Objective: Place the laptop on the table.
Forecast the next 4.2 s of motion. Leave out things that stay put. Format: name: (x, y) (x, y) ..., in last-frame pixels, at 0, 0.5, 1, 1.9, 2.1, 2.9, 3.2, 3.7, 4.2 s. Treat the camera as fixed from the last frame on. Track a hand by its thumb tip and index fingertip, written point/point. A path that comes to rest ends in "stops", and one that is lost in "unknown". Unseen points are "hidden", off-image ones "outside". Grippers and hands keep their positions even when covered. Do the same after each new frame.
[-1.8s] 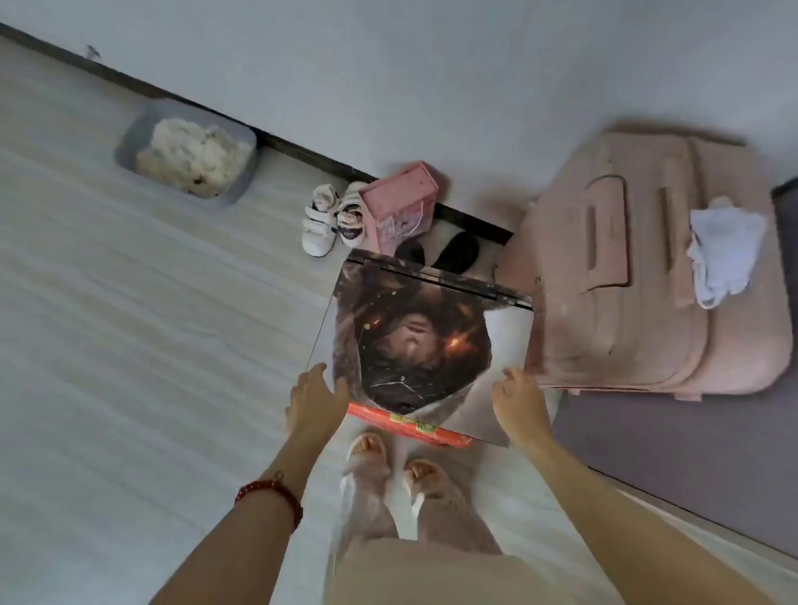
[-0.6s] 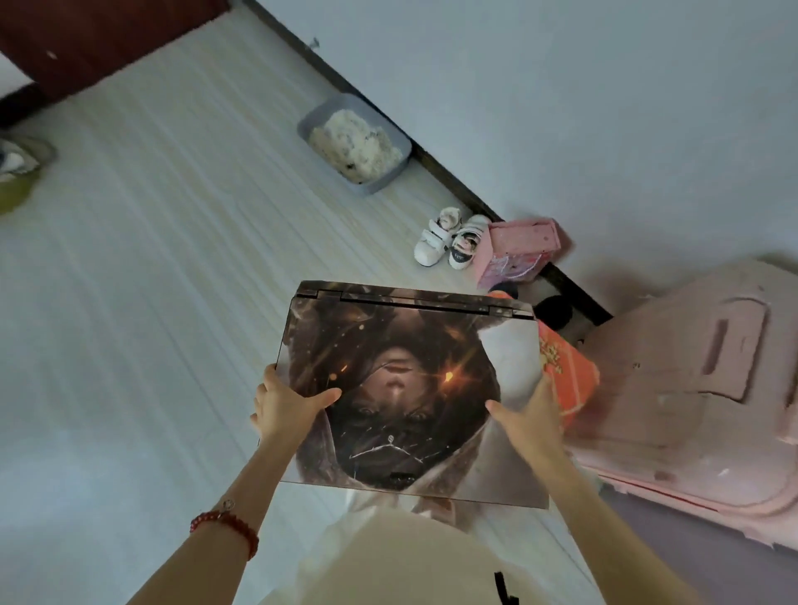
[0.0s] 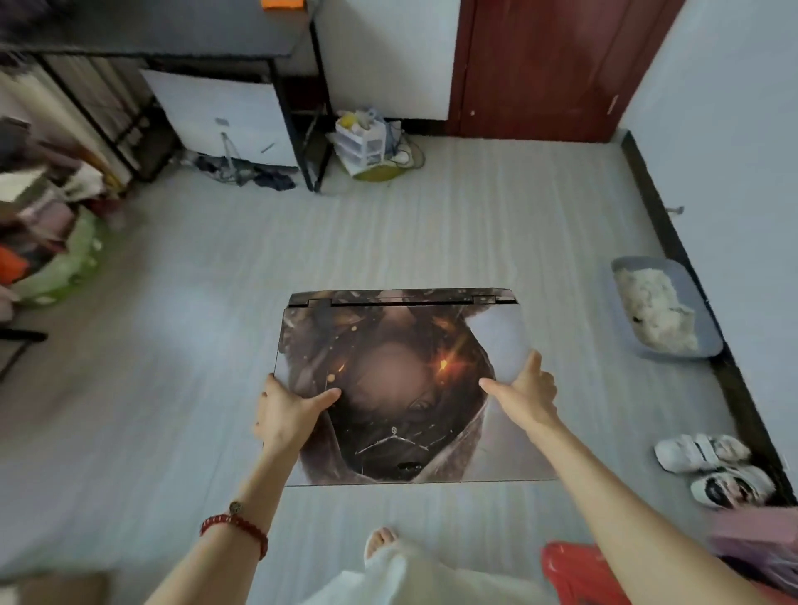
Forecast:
laptop with printed portrait skin: (404, 384) (272, 241) (195, 112) (133, 12) (134, 1) (170, 3) (178, 4) stops
left hand: (340, 386)/(287, 385) (214, 255)/(169, 269) (144, 128)/(98, 144) (97, 15)/(72, 24) (100, 3)/(75, 12) (146, 3)/(131, 8) (153, 4)/(137, 7) stops
right hand: (480, 379)/(527, 353) (328, 218)/(367, 193) (238, 92)/(267, 72) (162, 1)/outside outside outside outside stops

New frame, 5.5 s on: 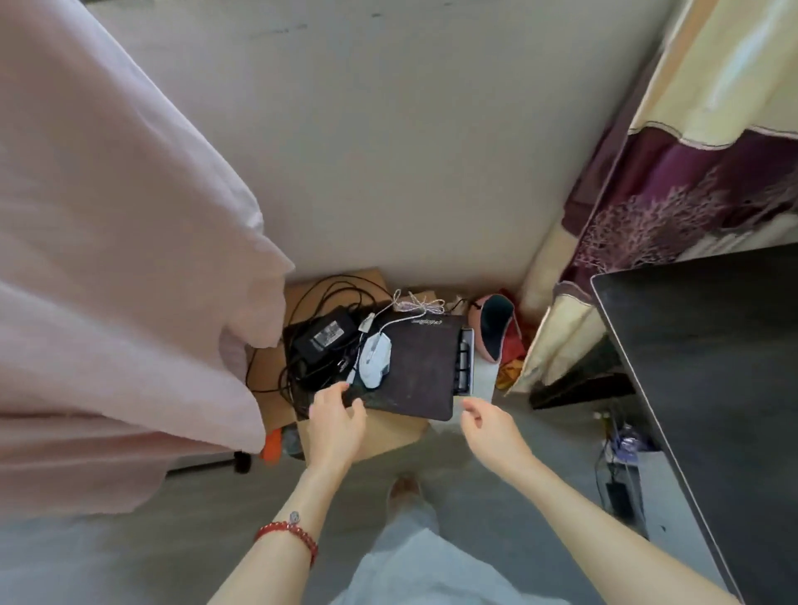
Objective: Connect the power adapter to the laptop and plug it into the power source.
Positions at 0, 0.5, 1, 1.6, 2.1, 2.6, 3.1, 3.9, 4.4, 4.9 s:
black power adapter with cables: (324, 337) hidden hidden (315, 343) (336, 350) (331, 341) (304, 261) outside outside outside
left hand: (355, 398)/(343, 380) (357, 320)/(323, 287) (351, 305)/(344, 299) (355, 309)/(347, 303) (354, 315)/(360, 312) (308, 321)/(323, 320) (268, 190)/(287, 203) outside (783, 395)/(757, 297) (678, 329)/(681, 328)
right hand: (466, 409)/(456, 398) (404, 313)/(402, 302) (404, 294)/(399, 282) (398, 303)/(395, 286) (393, 309)/(391, 286) (382, 329)/(376, 297) (330, 232)/(317, 195) outside unknown

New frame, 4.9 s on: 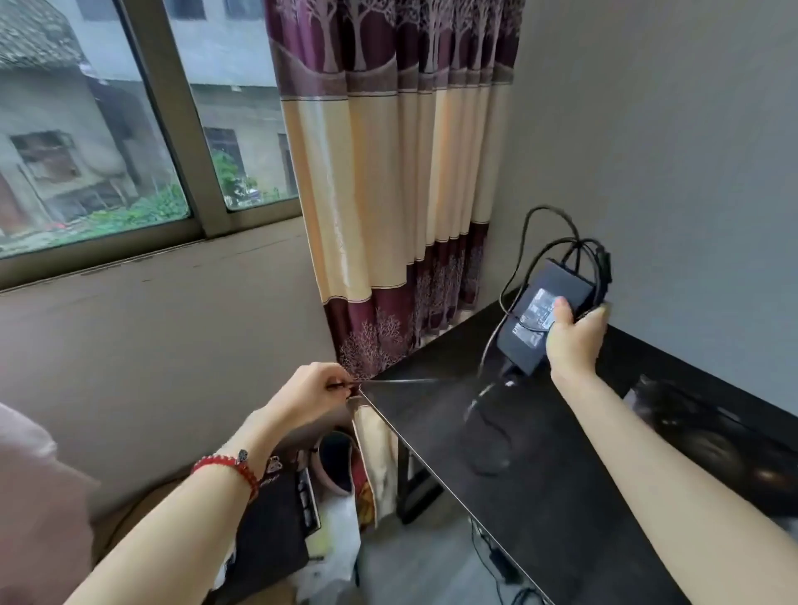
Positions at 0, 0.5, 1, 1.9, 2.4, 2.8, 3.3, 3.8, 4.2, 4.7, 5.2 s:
black power adapter with cables: (542, 317) (465, 311) (447, 403) (407, 407) (327, 351) (397, 251) outside outside outside outside outside
left hand: (348, 391)/(352, 390) (381, 246)/(385, 246) (396, 334)/(395, 332) (266, 436)/(263, 440) (136, 247)/(158, 251) (216, 114)/(231, 120) (656, 223)/(655, 216) (744, 459)/(748, 459) (714, 460)/(716, 460) (696, 455)/(706, 452) (688, 443)/(686, 434)
right hand: (561, 299)/(582, 299) (466, 297)/(477, 269) (433, 356)/(421, 359) (413, 375)/(421, 376) (340, 313)/(352, 320) (405, 211)/(424, 211) (785, 342)/outside outside outside/(770, 586) (770, 601)/(767, 563) (776, 436)/(759, 430)

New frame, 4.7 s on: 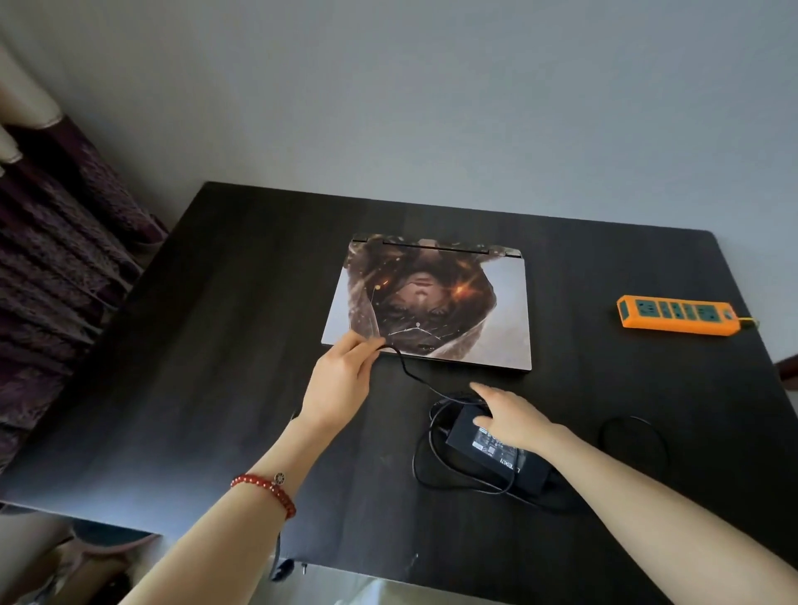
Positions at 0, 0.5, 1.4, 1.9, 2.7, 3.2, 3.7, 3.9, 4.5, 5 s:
black power adapter with cables: (499, 449) (490, 455) (531, 495) (501, 453) (480, 422) (387, 340) (543, 331) (543, 321) (539, 323) (531, 303)
left hand: (372, 351)/(381, 339) (354, 351)/(353, 337) (417, 218)/(431, 219) (377, 407)/(383, 407) (381, 264)/(370, 261) (426, 254)/(425, 249) (442, 241)/(440, 242) (442, 245)/(443, 247) (451, 245)/(450, 249) (431, 246)/(433, 247)
right hand: (475, 417)/(471, 379) (422, 292)/(414, 288) (583, 254)/(564, 252) (513, 371)/(487, 374) (469, 278)/(457, 277) (449, 215)/(457, 226) (531, 234)/(535, 224) (504, 231)/(499, 227) (496, 235)/(493, 233) (474, 219)/(468, 220)

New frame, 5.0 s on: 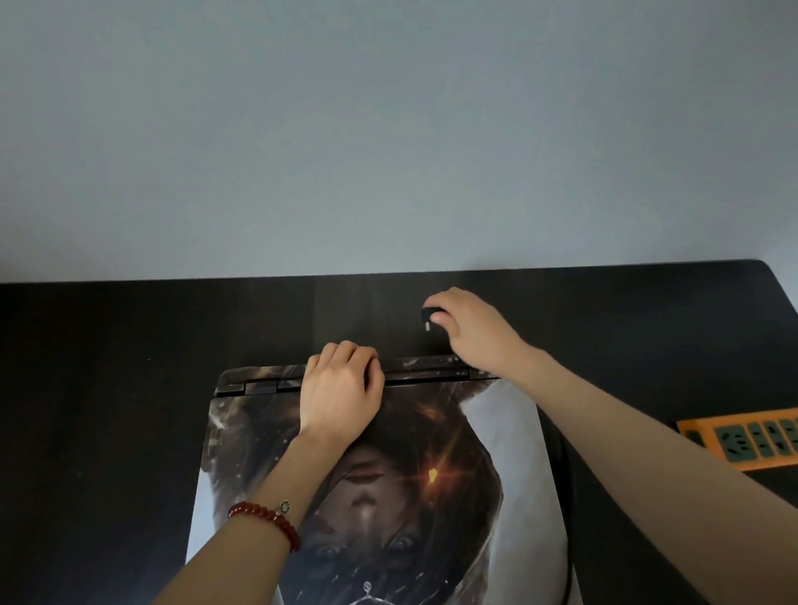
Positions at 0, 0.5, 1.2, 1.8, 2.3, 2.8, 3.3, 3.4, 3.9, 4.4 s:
black power adapter with cables: (562, 480) (532, 378) (568, 538) (569, 543) (570, 548) outside outside outside outside outside
left hand: (368, 366)/(370, 364) (408, 359)/(414, 346) (408, 358)/(406, 367) (393, 358)/(391, 367) (391, 359)/(387, 368) (397, 425)/(387, 396) outside outside outside outside
right hand: (434, 310)/(423, 304) (437, 326)/(435, 317) (424, 335)/(414, 327) (424, 336)/(410, 334) (437, 342)/(412, 341) (506, 399)/(484, 364) outside outside outside outside

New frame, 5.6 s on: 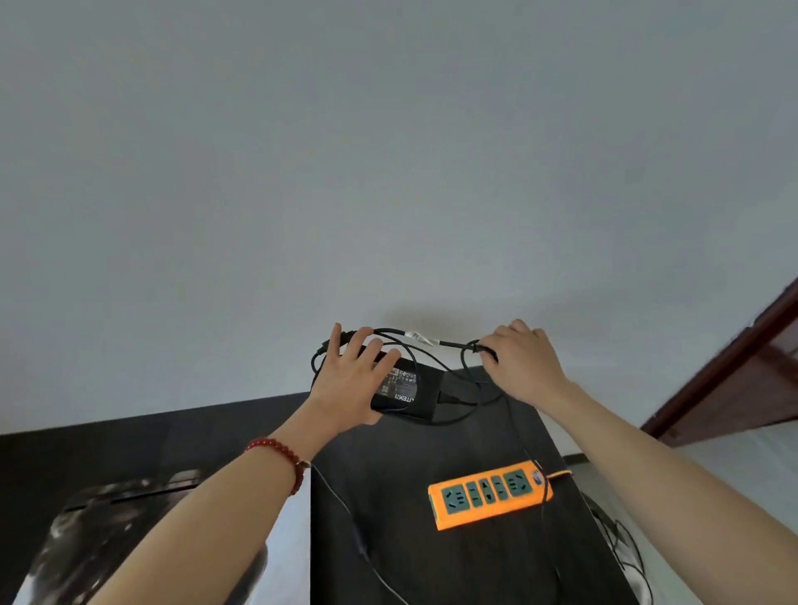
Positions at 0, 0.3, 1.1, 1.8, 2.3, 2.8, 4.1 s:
black power adapter with cables: (399, 385) (412, 419) (417, 432) (422, 435) stops
left hand: (379, 408)/(394, 347) (399, 438)/(407, 385) outside (375, 373)/(375, 375) (420, 394)/(407, 370) (561, 511)/(566, 488) (423, 358)/(406, 363)
right hand: (484, 343)/(477, 339) (479, 390)/(477, 386) (488, 425)/(480, 437) (584, 410)/(580, 412) (547, 428)/(545, 432) (557, 432)/(559, 438) (572, 435)/(565, 422)

